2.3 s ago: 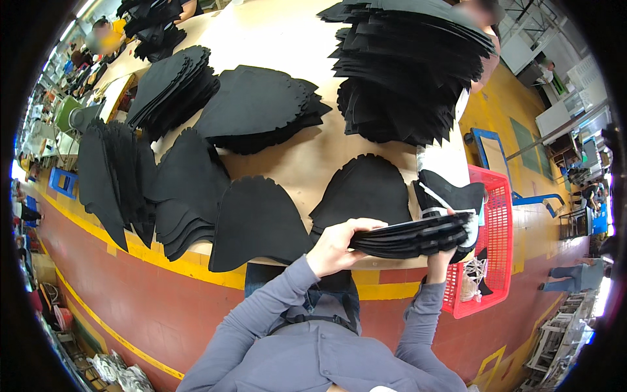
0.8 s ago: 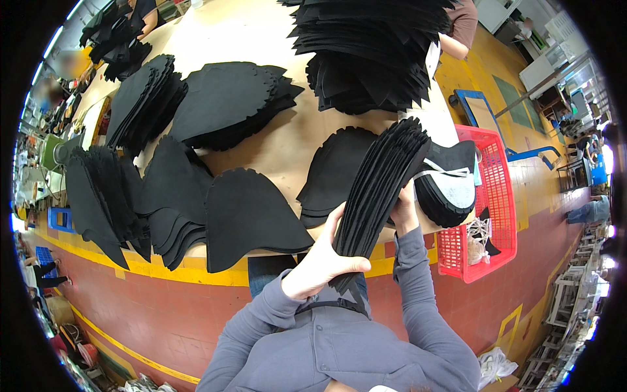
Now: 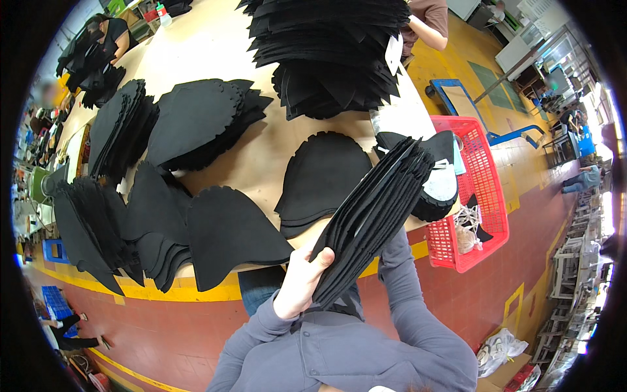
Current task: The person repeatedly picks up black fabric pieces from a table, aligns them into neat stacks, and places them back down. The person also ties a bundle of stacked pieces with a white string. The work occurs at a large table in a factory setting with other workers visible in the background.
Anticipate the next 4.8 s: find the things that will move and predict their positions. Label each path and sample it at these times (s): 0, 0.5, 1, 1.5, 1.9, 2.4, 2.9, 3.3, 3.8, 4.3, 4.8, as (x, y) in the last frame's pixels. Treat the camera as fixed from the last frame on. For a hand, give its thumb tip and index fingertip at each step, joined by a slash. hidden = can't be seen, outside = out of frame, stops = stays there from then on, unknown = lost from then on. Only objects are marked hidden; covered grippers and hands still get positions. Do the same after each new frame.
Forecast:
stack of black fabric pieces with grey patches: (372, 218) (379, 206) (350, 189) (377, 206) (329, 208) (326, 189) (325, 175) (326, 180) stops
left hand: (331, 250)/(340, 228) (346, 259)/(348, 228) (329, 181)/(300, 169) (333, 220)/(328, 187) (318, 224)/(283, 172) (318, 210)/(293, 170) (326, 202)/(317, 152) (323, 202)/(317, 177) (311, 188)/(312, 177) (309, 183)/(313, 174) (311, 204)/(289, 162)
right hand: (381, 200)/(371, 184) (404, 201)/(402, 175) (378, 194)/(382, 181) (383, 182)/(382, 159) (347, 209)/(369, 161) (337, 200)/(362, 152) (336, 192)/(344, 157) (336, 193)/(339, 167) (336, 192)/(335, 164) (338, 198)/(330, 167) (347, 187)/(358, 158)

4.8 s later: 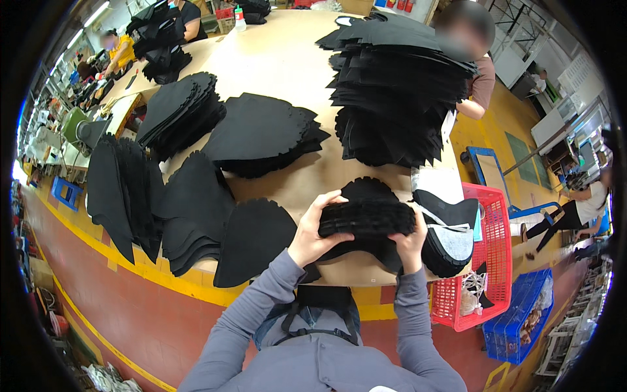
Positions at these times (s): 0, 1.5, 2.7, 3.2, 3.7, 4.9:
stack of black fabric pieces with grey patches: (366, 220) (349, 232) (322, 235) (333, 237) stops
left hand: (348, 237)/(341, 196) (338, 295)/(337, 258) (313, 290)/(320, 268) (318, 294)/(323, 269) unknown
right hand: (380, 231)/(396, 207) (361, 213)/(373, 192) (346, 254)/(352, 233) (356, 259)/(369, 241) (350, 259)/(354, 243) (339, 257)/(349, 243)

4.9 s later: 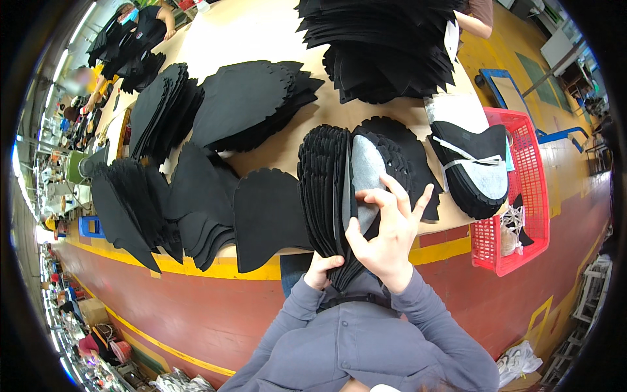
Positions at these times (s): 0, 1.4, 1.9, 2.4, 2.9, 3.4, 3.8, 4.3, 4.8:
stack of black fabric pieces with grey patches: (345, 194) (337, 198) (339, 195) (336, 192) (336, 190) (335, 190) (343, 192) (365, 193) (364, 194)
left hand: (342, 260)/(345, 231) (336, 263)/(343, 235) (330, 261)/(343, 235) (326, 261)/(341, 234) (328, 260)/(338, 230) (330, 260)/(340, 229) (338, 259)/(347, 229) (353, 258)/(354, 224) (347, 257)/(351, 223)
right hand: (355, 219)/(363, 201) (363, 209)/(361, 198) (349, 208)/(358, 176) (329, 228)/(345, 184) (328, 236)/(335, 195) (331, 230)/(332, 200) (347, 227)/(345, 220) (381, 217)/(377, 198) (367, 214)/(377, 192)

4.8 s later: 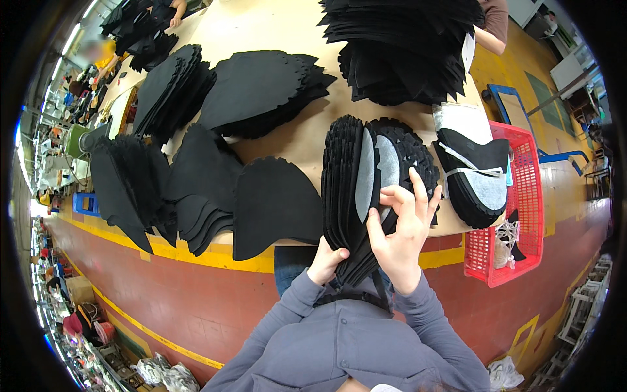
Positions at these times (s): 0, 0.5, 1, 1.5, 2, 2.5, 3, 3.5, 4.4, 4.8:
stack of black fabric pieces with grey patches: (368, 191) (366, 189) (370, 187) (375, 189) (378, 188) (387, 186) (386, 183) (387, 184) (389, 181) (390, 180)
left hand: (346, 252)/(351, 220) (344, 252)/(349, 218) (343, 256)/(346, 216) (341, 254)/(348, 217) (341, 249)/(353, 222) (353, 247)/(357, 203) (345, 236)/(359, 211) (345, 236)/(357, 204) (352, 238)/(349, 200) (374, 240)/(348, 197)
right hand: (371, 211)/(383, 189) (364, 213)/(364, 210) (367, 219)/(370, 192) (364, 217)/(372, 199) (358, 220)/(375, 203) (383, 205)/(393, 189) (359, 216)/(380, 194) (378, 200)/(388, 188) (360, 213)/(379, 198) (362, 212)/(381, 192)

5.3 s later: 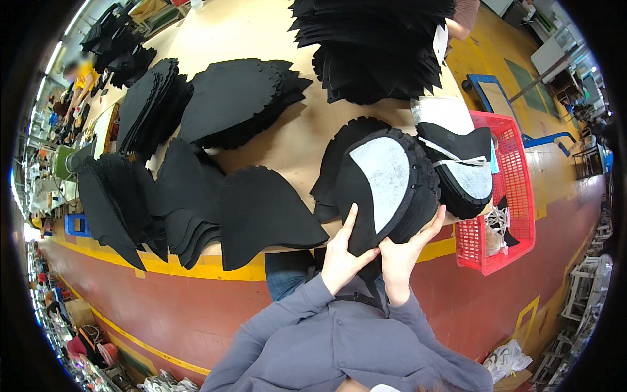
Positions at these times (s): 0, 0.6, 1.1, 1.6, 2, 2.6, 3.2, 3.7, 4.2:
stack of black fabric pieces with grey patches: (388, 188) (517, 225) (374, 211) (289, 200) (288, 206) (320, 238) (326, 177) (301, 213) (268, 218)
second stack of black fabric pieces: (265, 214) (265, 214) (265, 214) (273, 219) (280, 223) (317, 277) (308, 149) hidden hidden
single black fabric piece: (372, 188) (374, 168) (376, 160) (377, 151) stops
left hand: (379, 250)/(352, 202) (352, 182)/(351, 186) (297, 272)/(288, 193) (253, 230)/(226, 225) (257, 243)/(246, 224) (282, 251)/(268, 225) (293, 221)/(273, 189) (271, 247)/(268, 232) (241, 244)/(233, 236)
right hand: (381, 226)/(437, 204) (522, 262)/(553, 257) (408, 260)/(447, 172) (312, 215)/(326, 190) (310, 230)/(317, 214) (339, 242)/(339, 209) (346, 207)/(350, 167) (329, 224)/(334, 205) (502, 222)/(499, 218)

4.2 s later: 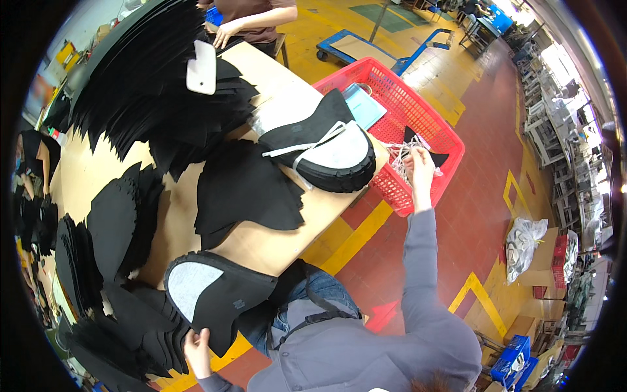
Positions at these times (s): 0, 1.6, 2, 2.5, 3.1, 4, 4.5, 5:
stack of black fabric pieces with grey patches: (216, 292) (213, 296) (228, 282) (238, 299) (241, 296) (238, 326) (237, 329) (248, 314)
white string: (411, 152) (217, 316) (227, 281) (249, 304) (179, 325) (227, 312) (210, 346) (220, 321)
left hand: (203, 330)/(196, 327) (202, 381)/(202, 379) (219, 317)/(221, 310) (220, 320)/(212, 309) (227, 320)/(223, 318) (229, 303)/(223, 293) (219, 313)/(225, 305) (209, 320)/(218, 312)
right hand: (407, 155)/(402, 154) (261, 243)/(260, 240) (255, 256)/(254, 259) (254, 269)/(245, 268) (267, 257)/(254, 268) (185, 348)/(200, 337) (175, 332)/(187, 328) (220, 302)/(222, 284)

